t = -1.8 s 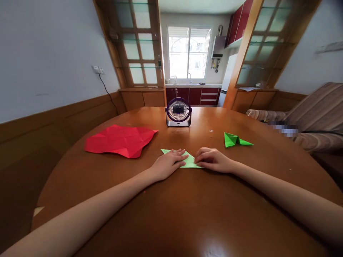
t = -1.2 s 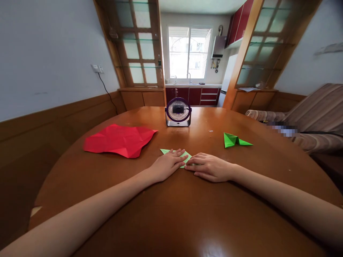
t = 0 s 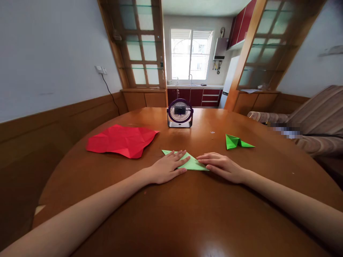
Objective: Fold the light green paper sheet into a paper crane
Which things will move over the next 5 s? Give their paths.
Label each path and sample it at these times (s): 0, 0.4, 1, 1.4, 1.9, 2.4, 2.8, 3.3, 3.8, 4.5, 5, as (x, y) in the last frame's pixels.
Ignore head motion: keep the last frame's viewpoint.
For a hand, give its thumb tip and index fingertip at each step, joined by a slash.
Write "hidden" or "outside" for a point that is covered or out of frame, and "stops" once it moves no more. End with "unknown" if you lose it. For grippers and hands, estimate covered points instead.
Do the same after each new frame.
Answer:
left hand: (187, 170)/(191, 157) (180, 172)/(181, 151) (181, 167)/(184, 159) (183, 169)/(186, 166) (184, 166)/(180, 167) (185, 161)/(180, 165) (186, 162)/(180, 164) (184, 162)/(186, 160) (180, 169)/(191, 167) (175, 167)/(183, 171) (174, 165)/(175, 171)
right hand: (209, 169)/(198, 165) (209, 175)/(199, 173) (210, 166)/(204, 167) (199, 170)/(193, 166) (195, 166)/(193, 168) (194, 161)/(198, 164) (193, 161)/(199, 164) (193, 161)/(199, 164) (194, 161)/(198, 164) (203, 170)/(196, 169) (207, 167)/(206, 172)

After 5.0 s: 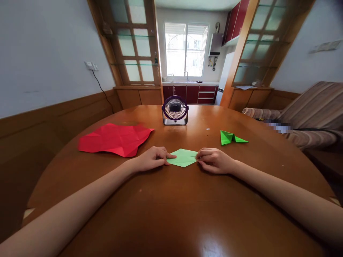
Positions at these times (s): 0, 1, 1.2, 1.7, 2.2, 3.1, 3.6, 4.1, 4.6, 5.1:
left hand: (168, 163)/(169, 168) (183, 166)/(180, 156) (182, 166)/(184, 159) (182, 165)/(186, 163) (180, 167)/(188, 166) (183, 164)/(184, 162) (183, 165)/(190, 165) (183, 168)/(191, 167) (181, 170)/(191, 165) (182, 173)/(191, 165)
right hand: (201, 163)/(200, 168) (195, 168)/(189, 169) (196, 159)/(188, 157) (192, 164)/(185, 158) (195, 168)/(188, 161) (191, 157)/(196, 159) (191, 157)/(196, 158) (191, 158)/(196, 159) (192, 158)/(196, 159) (197, 167)/(189, 165)

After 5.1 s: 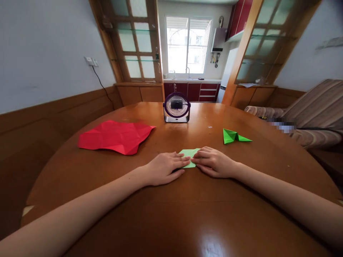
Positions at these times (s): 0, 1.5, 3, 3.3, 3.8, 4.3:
left hand: (183, 172)/(193, 164) (194, 179)/(197, 163) (178, 146)/(178, 150) (177, 148)/(176, 149) (185, 165)/(188, 160) (184, 159)/(184, 160)
right hand: (199, 167)/(190, 164) (204, 160)/(204, 164) (199, 148)/(197, 147) (197, 150)/(197, 151) (197, 157)/(194, 157) (196, 160)/(195, 161)

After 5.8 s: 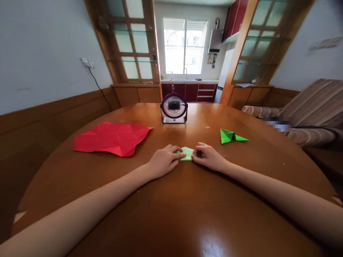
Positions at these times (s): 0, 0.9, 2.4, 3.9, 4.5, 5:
left hand: (179, 159)/(187, 158) (181, 165)/(187, 158) (176, 159)/(168, 165) (179, 159)/(181, 157) (185, 160)/(184, 156) (194, 167)/(188, 154)
right hand: (193, 157)/(195, 159) (195, 166)/(185, 162) (204, 163)/(199, 165) (198, 154)/(191, 150) (195, 156)/(187, 151) (197, 153)/(188, 151)

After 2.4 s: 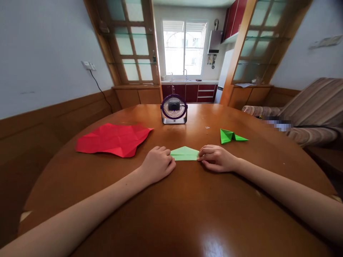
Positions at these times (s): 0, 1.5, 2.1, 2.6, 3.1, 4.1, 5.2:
light green folded paper: (185, 153) (187, 154) (189, 158) (189, 159) (186, 157) (186, 153) (184, 154)
left hand: (176, 159)/(168, 165) (179, 159)/(181, 157) (184, 160)/(184, 157) (194, 166)/(188, 154) (178, 160)/(187, 159) (181, 159)/(180, 160) (180, 157)/(175, 160)
right hand: (203, 163)/(198, 164) (197, 154)/(190, 150) (195, 156)/(187, 152) (196, 153)/(188, 151) (195, 159)/(189, 155) (192, 156)/(193, 158) (190, 153)/(195, 157)

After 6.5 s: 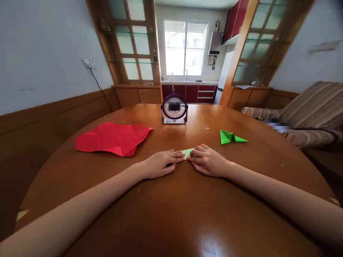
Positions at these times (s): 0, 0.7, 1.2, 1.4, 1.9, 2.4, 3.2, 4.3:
left hand: (175, 166)/(188, 160) (179, 168)/(188, 161) (177, 162)/(180, 166) (174, 161)/(174, 167) (183, 162)/(187, 156) (183, 155)/(183, 157) (177, 152)/(177, 153) (177, 154)/(176, 152)
right hand: (193, 164)/(186, 162) (202, 159)/(200, 161) (201, 163)/(191, 162) (201, 163)/(192, 161) (198, 162)/(191, 161) (192, 157)/(188, 154) (190, 151)/(186, 151) (193, 154)/(190, 154)

